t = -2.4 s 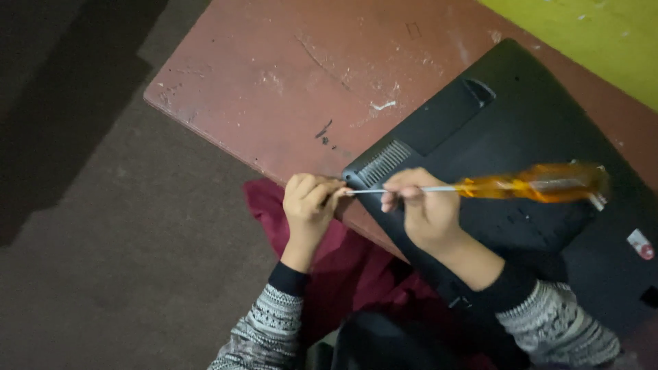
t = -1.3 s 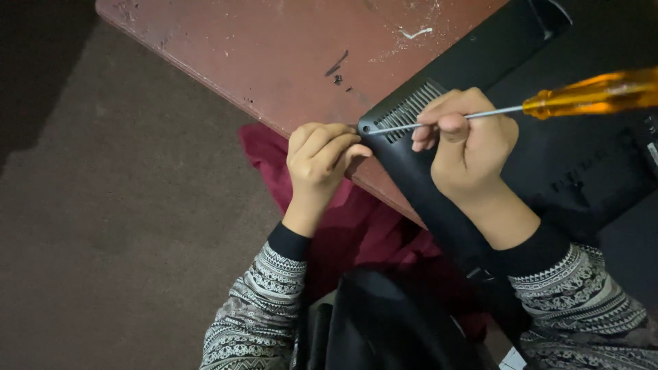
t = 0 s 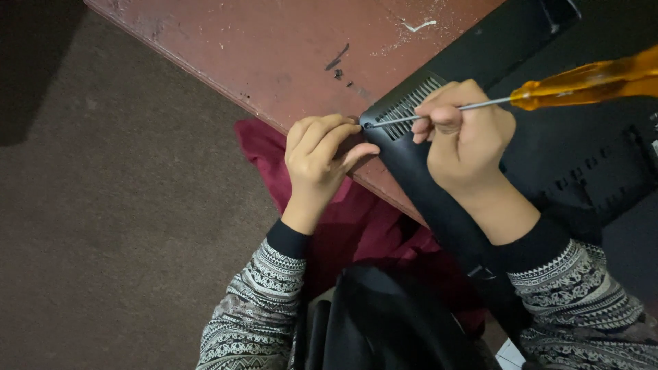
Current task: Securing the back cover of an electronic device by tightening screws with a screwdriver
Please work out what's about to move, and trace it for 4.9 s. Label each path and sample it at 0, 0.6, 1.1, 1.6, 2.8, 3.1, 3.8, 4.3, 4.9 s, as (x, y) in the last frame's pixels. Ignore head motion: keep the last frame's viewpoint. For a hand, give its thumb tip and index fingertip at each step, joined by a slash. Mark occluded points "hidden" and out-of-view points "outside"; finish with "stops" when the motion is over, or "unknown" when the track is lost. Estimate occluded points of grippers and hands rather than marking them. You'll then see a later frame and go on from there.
orange-handled screwdriver: (533, 96) (428, 116) (432, 112) (450, 107) (455, 96) outside (491, 20) (576, 62) (567, 73)
black Axioo all-in-one computer: (565, 170) (565, 170) (565, 170) (565, 170) (565, 170) (573, 173) (532, 186) (530, 182) (530, 182)
small dark screw: hidden hidden hidden hidden hidden hidden (349, 81) (370, 121) (365, 130)
left hand: (379, 144)/(358, 128) (381, 146)/(356, 129) (376, 129)/(361, 123) (373, 128)/(366, 124) (359, 120)/(379, 127) (438, 121)/(439, 60) (400, 213)/(394, 165) (355, 170)/(353, 142) (365, 136)/(364, 130)
right hand: (441, 106)/(422, 115) (383, 135)/(381, 128) (363, 117)/(399, 126) (375, 113)/(401, 128) (380, 112)/(405, 123) (630, 36)/(571, 44) (410, 37)/(393, 55) (473, 81)/(445, 101) (460, 90)/(437, 111)

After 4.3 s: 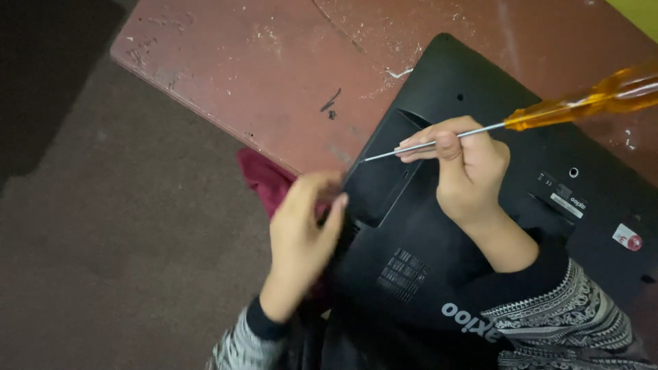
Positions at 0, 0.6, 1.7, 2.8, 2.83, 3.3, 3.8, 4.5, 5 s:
orange-handled screwdriver: (526, 118) (520, 127) (522, 115) (534, 113) (542, 117) (545, 153) (540, 140) (501, 141) (433, 138)
small dark screw: hidden hidden hidden hidden hidden (352, 147) (357, 148) (372, 164) hidden
left hand: (349, 203)/(347, 178) (357, 172)/(357, 167) (322, 134)/(312, 120) (318, 122)/(317, 125) (324, 126)/(324, 128) (346, 145)/(352, 147) (351, 146)/(355, 149) (325, 140)/(341, 138) (330, 147)/(343, 140)
right hand: (446, 131)/(424, 145) (435, 139)/(418, 154) (445, 123)/(424, 133) (454, 123)/(430, 130) (460, 124)/(433, 129) (457, 147)/(430, 149) (454, 141)/(429, 144) (419, 150)/(411, 156) (406, 160)/(373, 159)

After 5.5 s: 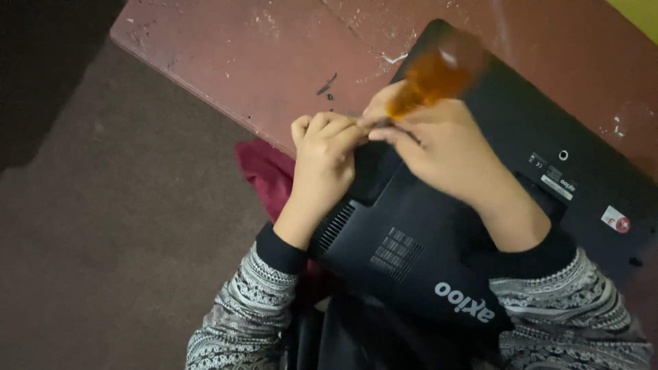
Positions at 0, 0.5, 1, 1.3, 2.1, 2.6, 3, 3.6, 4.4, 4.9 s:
orange-handled screwdriver: (416, 92) (444, 109) (444, 108) (432, 116) (462, 91) (625, 129) (624, 130) (617, 152) (584, 93) (587, 95)
black Axioo all-in-one computer: (498, 193) (498, 193) (498, 193) (498, 193) (499, 196) (537, 234) (575, 252) (575, 245) (613, 240) (601, 236)
left hand: (345, 140)/(372, 133) (368, 132)/(368, 138) (361, 132)/(373, 134) (342, 141)/(369, 126) (351, 212)/(359, 198) (389, 290)/(385, 270) (445, 333)/(448, 317) outside (443, 247)/(453, 160) (427, 220)/(422, 169)
right hand: (377, 131)/(364, 121) (386, 136)/(371, 124) (382, 136)/(377, 112) (372, 132)/(398, 135) (397, 85)/(387, 88) (562, 109)/(532, 112) (582, 115)/(547, 117) (578, 144)/(543, 148) (521, 85)/(512, 87) (522, 90)/(513, 93)

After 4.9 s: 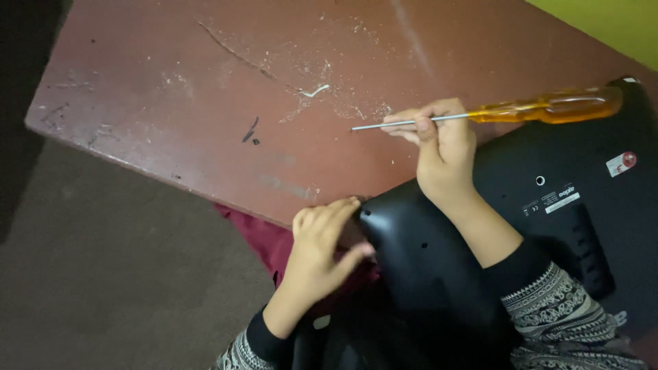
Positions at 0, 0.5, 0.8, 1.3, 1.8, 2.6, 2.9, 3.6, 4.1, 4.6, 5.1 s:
orange-handled screwdriver: (487, 113) (508, 134) (502, 138) (491, 151) (471, 157) (419, 221) (426, 225) (441, 201) (411, 229) (459, 201) (590, 249)
small dark screw: (353, 129) (344, 164) (344, 169) (351, 172) (368, 206) hidden hidden hidden hidden hidden hidden
left hand: (374, 250)/(360, 200) (345, 169)/(338, 162) (344, 170)/(341, 167) (343, 174)/(347, 171) (328, 176)/(332, 167) (349, 205)/(366, 203) (378, 214)/(371, 205) (362, 209)/(380, 199) (348, 206)/(369, 205) (246, 140)/(238, 135) (250, 150)/(246, 153)
right hand: (426, 117)/(424, 118) (445, 143)/(436, 143) (434, 145)/(427, 146) (420, 156)/(416, 157) (405, 181)/(400, 188) (379, 219)/(362, 220) (361, 217)/(392, 213) (380, 217)/(380, 210) (383, 230)/(382, 225) (400, 198)/(406, 207) (523, 237)/(500, 249)

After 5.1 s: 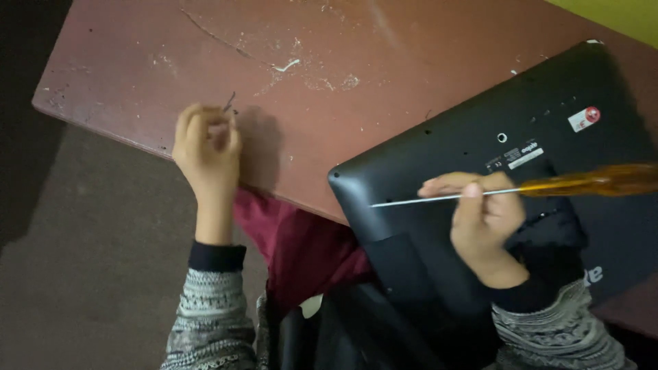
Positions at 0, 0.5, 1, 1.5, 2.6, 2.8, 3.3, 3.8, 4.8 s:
orange-handled screwdriver: (537, 187) (591, 229) outside (580, 103) (482, 224) (481, 222) (480, 225) (495, 212) (431, 218)
black Axioo all-in-one computer: (504, 195) (504, 195) (530, 206) (486, 177) (479, 168) stops
small dark screw: hidden (369, 208) hidden hidden (355, 228) (356, 228) (356, 228) (358, 211) hidden
left hand: (232, 124)/(227, 124) (358, 199)/(369, 203) (381, 154)/(388, 161) (337, 240)/(347, 245) (355, 229)/(334, 216) (355, 228)/(335, 218) (355, 227)/(337, 220) (362, 234)/(333, 211) (373, 225)/(377, 209)
right hand: (475, 180)/(460, 199) (518, 205)/(499, 202) (630, 201)/(595, 208) (544, 120)/(514, 138) (420, 226)/(408, 224) (420, 225)/(408, 224) (416, 229)/(401, 225) (429, 211)/(416, 212) (367, 229)/(384, 228)

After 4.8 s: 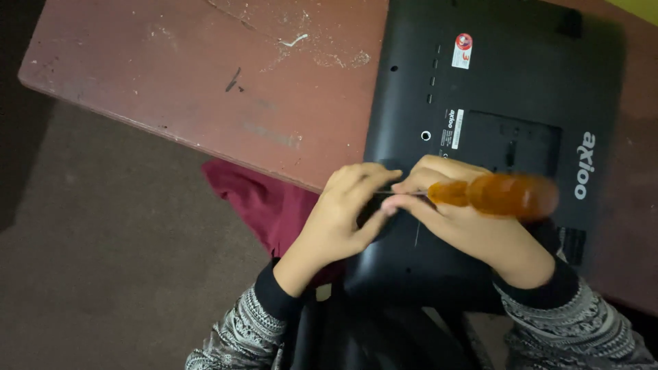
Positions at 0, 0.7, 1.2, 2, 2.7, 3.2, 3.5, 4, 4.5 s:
orange-handled screwdriver: (452, 193) (424, 213) (429, 174) outside outside (475, 146) (431, 145) (425, 151) (428, 171)
black Axioo all-in-one computer: (490, 150) (490, 150) (490, 150) (490, 151) (464, 133) (410, 135) stops
small dark screw: (243, 89) (243, 89) hidden hidden hidden (296, 174) stops
left hand: (389, 202)/(393, 187) (367, 190)/(385, 195) (223, 91)/(232, 78) (391, 30)/(389, 30) (345, 49)/(347, 16) (296, 176)/(293, 176) stops
right hand: (385, 206)/(402, 204) (394, 211)/(376, 196) (380, 185)/(380, 178) (572, 165)/(556, 169) (578, 75)/(567, 92) (359, 155)/(353, 162) (328, 163)/(328, 171) (328, 164)/(326, 171) (326, 172)/(324, 177)

